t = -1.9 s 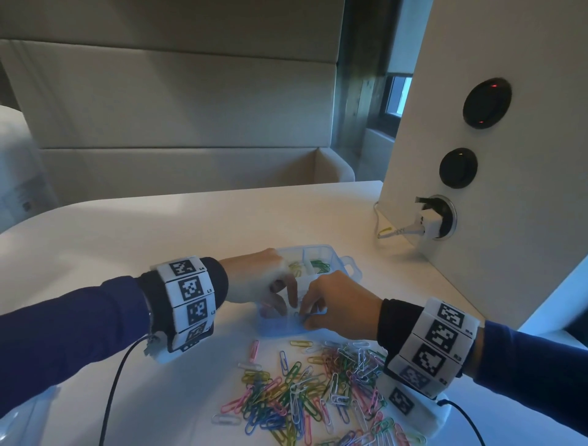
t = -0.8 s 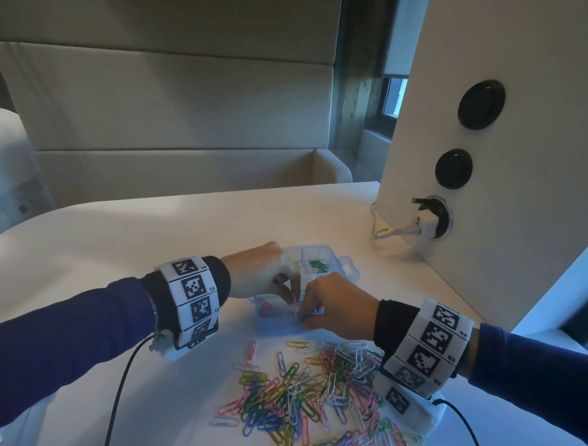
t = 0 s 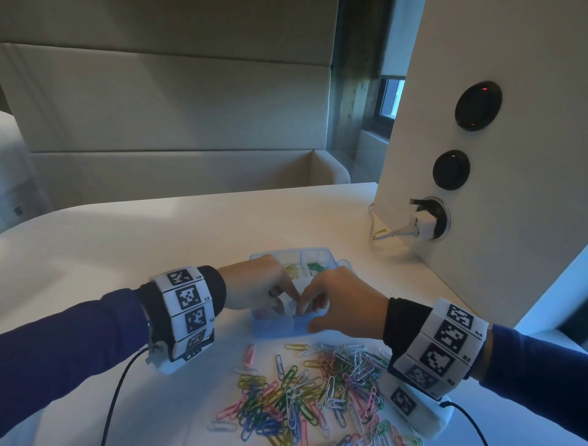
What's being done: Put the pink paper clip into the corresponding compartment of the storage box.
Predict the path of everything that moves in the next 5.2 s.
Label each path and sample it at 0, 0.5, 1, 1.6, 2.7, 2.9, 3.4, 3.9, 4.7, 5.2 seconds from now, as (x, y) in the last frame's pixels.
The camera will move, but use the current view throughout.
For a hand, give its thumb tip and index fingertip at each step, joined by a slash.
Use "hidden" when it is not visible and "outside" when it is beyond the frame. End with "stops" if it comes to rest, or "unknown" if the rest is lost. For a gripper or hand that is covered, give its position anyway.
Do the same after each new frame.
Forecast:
small bunch of mixed-color paper clips: hidden hidden (245, 271) (277, 267) (255, 262) (264, 264) (269, 268) (272, 271) (272, 274) (296, 280)
left hand: (286, 308)/(307, 303) (270, 276)/(275, 267) (266, 238)/(286, 250) (258, 229)/(304, 243) (245, 230)/(291, 239) (254, 233)/(295, 245) (257, 234)/(304, 250) (263, 239)/(297, 250) (265, 241)/(300, 249) (286, 244)/(325, 257)
right hand: (305, 329)/(296, 313) (305, 286)/(300, 293) (320, 247)/(315, 255) (287, 256)/(271, 254) (266, 250)/(256, 248) (278, 250)/(275, 250) (282, 259)/(283, 255) (273, 252)/(278, 252) (276, 240)/(277, 245) (308, 265)/(310, 266)

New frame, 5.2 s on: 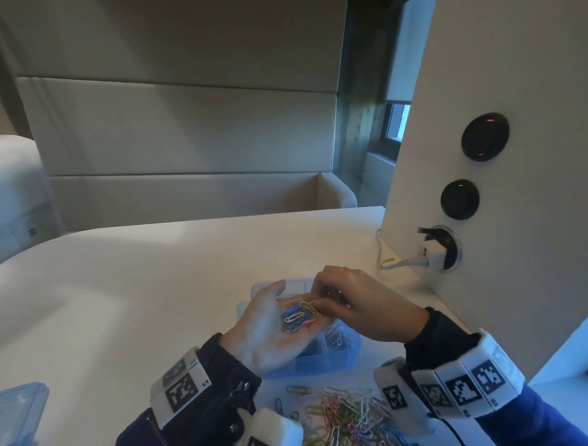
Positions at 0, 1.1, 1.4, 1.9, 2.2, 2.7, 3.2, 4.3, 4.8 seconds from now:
small bunch of mixed-color paper clips: (298, 316) (283, 335) (295, 334) (297, 340) (292, 328) (267, 306) (279, 316) (295, 325) (298, 329)
left hand: (288, 277)/(329, 292) (292, 291)/(324, 306) (270, 281)/(326, 297) (285, 288)/(335, 306) (274, 286)/(323, 304) (251, 278)/(295, 283) (260, 282)/(313, 291) (275, 288)/(328, 310) (277, 287)/(334, 313)
right hand: (311, 299)/(313, 301) (329, 303)/(339, 300) (303, 327)/(299, 326) (295, 323)/(290, 328) (302, 297)/(299, 299) (329, 270)/(327, 275) (297, 299)/(286, 295) (321, 284)/(325, 284) (309, 302)/(310, 302)

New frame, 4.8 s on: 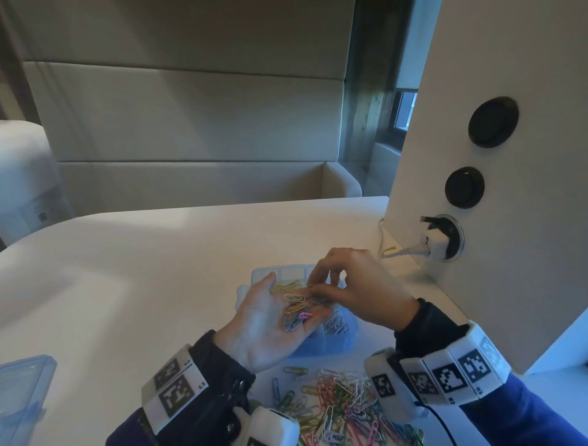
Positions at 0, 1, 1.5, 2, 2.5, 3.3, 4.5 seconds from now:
small bunch of mixed-color paper clips: (296, 312) (301, 321) (264, 313) (256, 311) (266, 311) (241, 311) hidden
left hand: (276, 271)/(332, 297) (288, 269)/(342, 298) (254, 267)/(298, 288) (240, 264)/(294, 290) (252, 266)/(305, 284) (212, 259)/(267, 276) (277, 245)/(305, 248)
right hand: (307, 286)/(308, 286) (299, 307)/(302, 308) (281, 251)/(281, 255) (273, 285)/(270, 283) (274, 303)/(273, 302) (248, 306)/(242, 305) (346, 257)/(348, 253)

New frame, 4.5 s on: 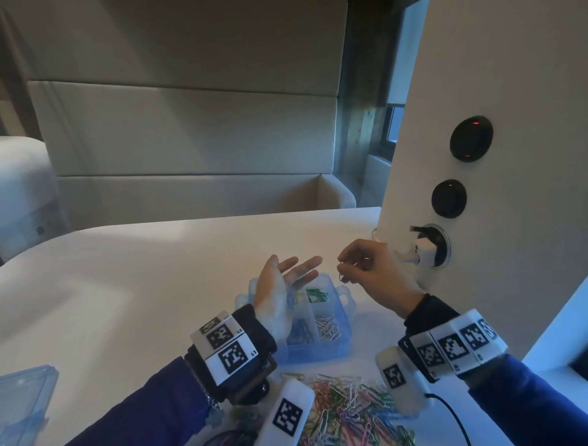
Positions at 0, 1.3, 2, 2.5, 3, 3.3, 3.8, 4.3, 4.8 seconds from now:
large pile of colored paper clips: (342, 411) outside (326, 443) stops
small bunch of white, pink and green paper clips: hidden hidden (331, 377) (307, 338) (284, 332) (283, 324) (280, 321) (284, 326) (282, 326)
right hand: (339, 265)/(341, 262) outside/(335, 380) (320, 396)/(321, 383) (298, 354)/(293, 342) (295, 314)/(288, 313) (305, 303)/(302, 289) (321, 288)/(317, 291) (298, 312)/(298, 309) (327, 288)/(329, 292)

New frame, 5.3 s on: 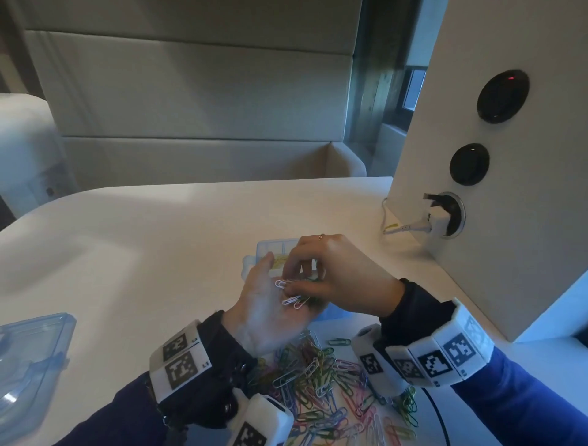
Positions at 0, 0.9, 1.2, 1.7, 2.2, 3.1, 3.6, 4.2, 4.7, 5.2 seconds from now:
small bunch of white, pink and green paper clips: (293, 295) (299, 291) (293, 294) (296, 296) (300, 291) (280, 274) (257, 262) (283, 271) (283, 272) (285, 277)
white paper clip: hidden hidden (284, 301) (290, 279) (327, 252) hidden hidden hidden hidden hidden
left hand: (273, 250)/(319, 264) (270, 252)/(330, 277) (267, 249)/(320, 270) (273, 252)/(326, 264) (275, 251)/(328, 275) (256, 245)/(304, 257) (234, 237)/(275, 238) (249, 228)/(314, 241) (252, 232)/(313, 251) (259, 233)/(315, 248)
right hand: (281, 287)/(286, 281) (307, 268)/(301, 266) (288, 298)/(280, 292) (287, 269)/(287, 273) (327, 245)/(322, 250) (346, 269)/(340, 259) (308, 238)/(300, 231) (282, 264)/(278, 257) (294, 274)/(280, 244) (298, 267)/(290, 264)

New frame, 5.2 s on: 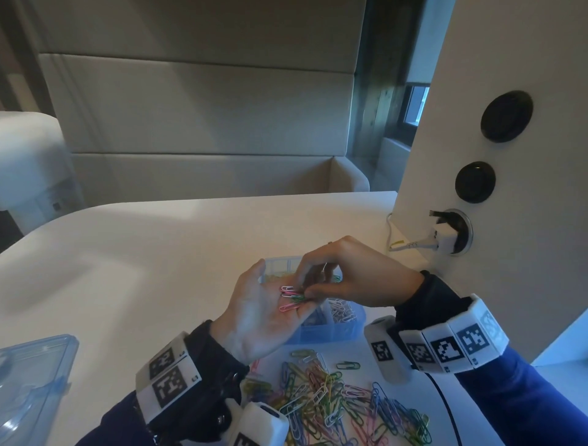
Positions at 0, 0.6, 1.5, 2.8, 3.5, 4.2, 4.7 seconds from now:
small bunch of white, pink and green paper clips: (291, 298) (282, 295) (228, 261) (257, 269) (279, 287) stops
left hand: (265, 253)/(322, 268) (261, 259)/(305, 276) (213, 240)/(243, 228) (238, 235)/(281, 240) (262, 244)/(314, 264) (281, 263)/(314, 277) (272, 252)/(314, 273)
right hand: (305, 288)/(296, 285) (333, 248)/(322, 251) (282, 274)/(282, 272) (316, 231)/(316, 226) (281, 277)/(283, 271) (292, 262)/(290, 268) (286, 274)/(282, 274)

